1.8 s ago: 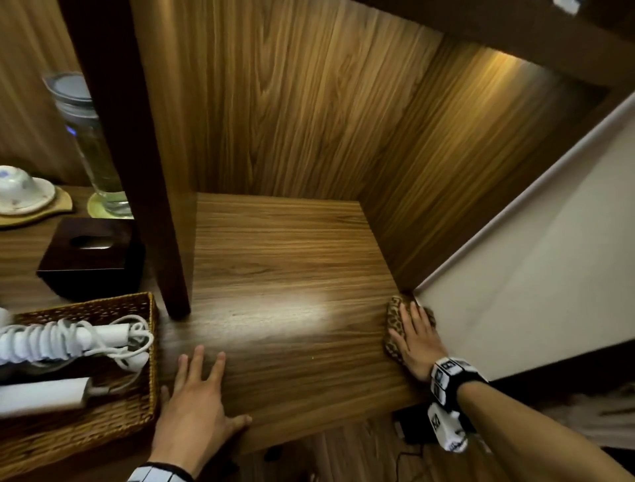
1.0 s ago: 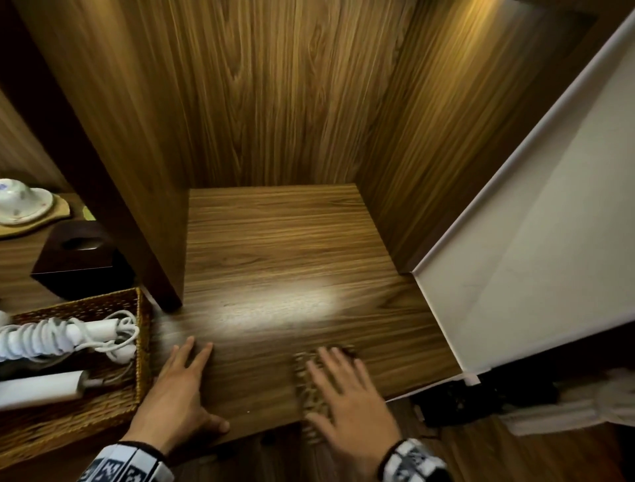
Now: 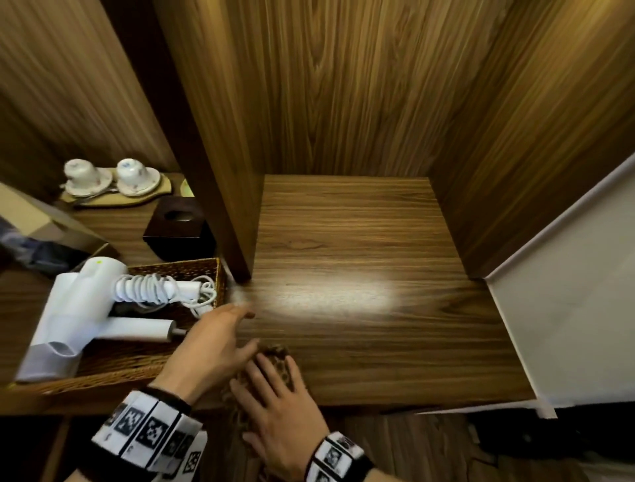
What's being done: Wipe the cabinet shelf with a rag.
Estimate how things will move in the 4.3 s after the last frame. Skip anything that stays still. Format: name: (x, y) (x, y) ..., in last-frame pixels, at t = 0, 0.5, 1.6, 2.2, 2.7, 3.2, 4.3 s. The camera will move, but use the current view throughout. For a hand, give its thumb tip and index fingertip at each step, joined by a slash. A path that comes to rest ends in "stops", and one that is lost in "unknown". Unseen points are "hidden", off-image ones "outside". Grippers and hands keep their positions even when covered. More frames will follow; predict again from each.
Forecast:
brown patterned rag: (260, 383) (277, 299) (469, 334) (374, 316) (335, 241) (309, 192) (361, 233)
left hand: (260, 341)/(258, 312) (209, 386)/(206, 348) (266, 407)/(277, 322) (265, 406)/(270, 319) unknown
right hand: (251, 437)/(244, 384) (263, 299)/(274, 272) (466, 329)/(474, 304) (365, 322)/(372, 291) unknown

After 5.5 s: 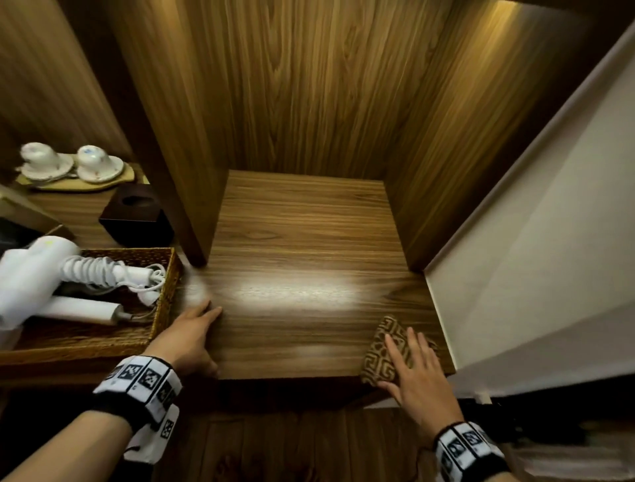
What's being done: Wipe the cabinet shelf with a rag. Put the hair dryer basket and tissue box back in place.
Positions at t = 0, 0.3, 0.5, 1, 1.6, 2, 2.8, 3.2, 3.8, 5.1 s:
brown patterned rag: (391, 355) (370, 357) (325, 349) (227, 353) (94, 325) outside outside outside outside outside
wicker basket with white hair dryers: (79, 301) (79, 301) (79, 301) (79, 301) (79, 301) (79, 301) (92, 304) (95, 304) (97, 304) (355, 245)
left hand: (223, 374)/(218, 301) (239, 367)/(229, 308) (245, 364)/(235, 310) (187, 330)/(201, 295) (11, 285)/(42, 262) outside outside outside outside (312, 191)/(309, 201)
right hand: (378, 375)/(389, 341) (349, 376)/(361, 363) (302, 402)/(320, 366) (206, 407)/(214, 362) (62, 293)/(49, 292) (19, 258)/(20, 266) (151, 319)/(170, 301) (158, 307)/(168, 291) (170, 320)/(173, 299) (367, 295)/(368, 285)

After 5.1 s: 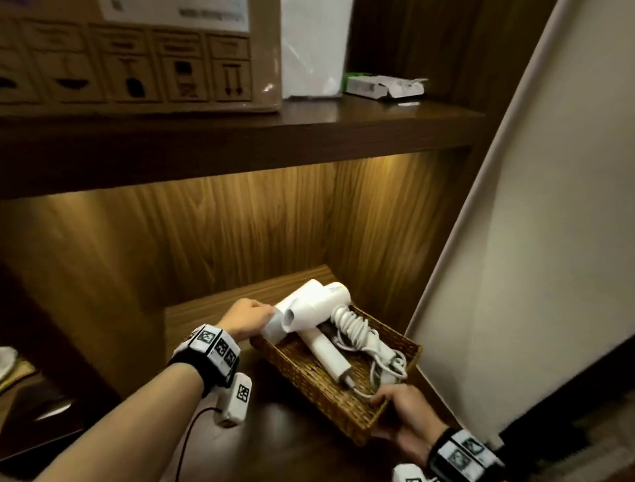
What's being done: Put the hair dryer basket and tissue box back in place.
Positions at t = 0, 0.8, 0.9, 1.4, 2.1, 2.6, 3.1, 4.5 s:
wicker basket with white hair dryers: (335, 356) (328, 310) (327, 308) (324, 304) stops
dark brown tissue box: (42, 425) (42, 425) (42, 425) (42, 425) (42, 425) (50, 425) (55, 426) (250, 326)
left hand: (272, 313)/(272, 325) (298, 324)/(303, 315) (299, 321)/(303, 310) (292, 315)/(298, 305) outside outside (2, 424)/(26, 417) (237, 322)/(241, 326)
right hand: (371, 412)/(363, 394) (337, 342)/(335, 344) (330, 343)/(331, 342) (324, 345)/(329, 341) outside (74, 420)/(104, 421) (80, 411)/(98, 414) (268, 312)/(263, 328)

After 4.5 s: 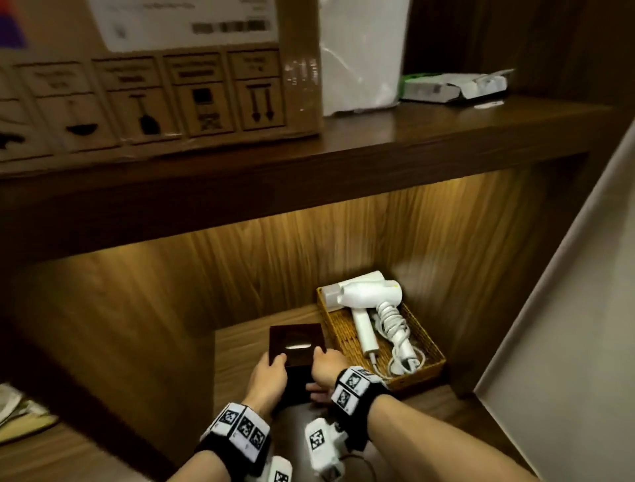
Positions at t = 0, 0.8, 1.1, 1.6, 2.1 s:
dark brown tissue box: (297, 358) (306, 327) (304, 325) (305, 318) (301, 309)
left hand: (283, 353)/(288, 356) (289, 332)/(288, 330) (282, 332)/(287, 328) (282, 328)/(282, 319) (279, 316)/(278, 308)
right hand: (316, 344)/(311, 361) (316, 341)/(324, 353) (327, 338)/(325, 337) (315, 328)/(312, 337) (320, 317)/(313, 320)

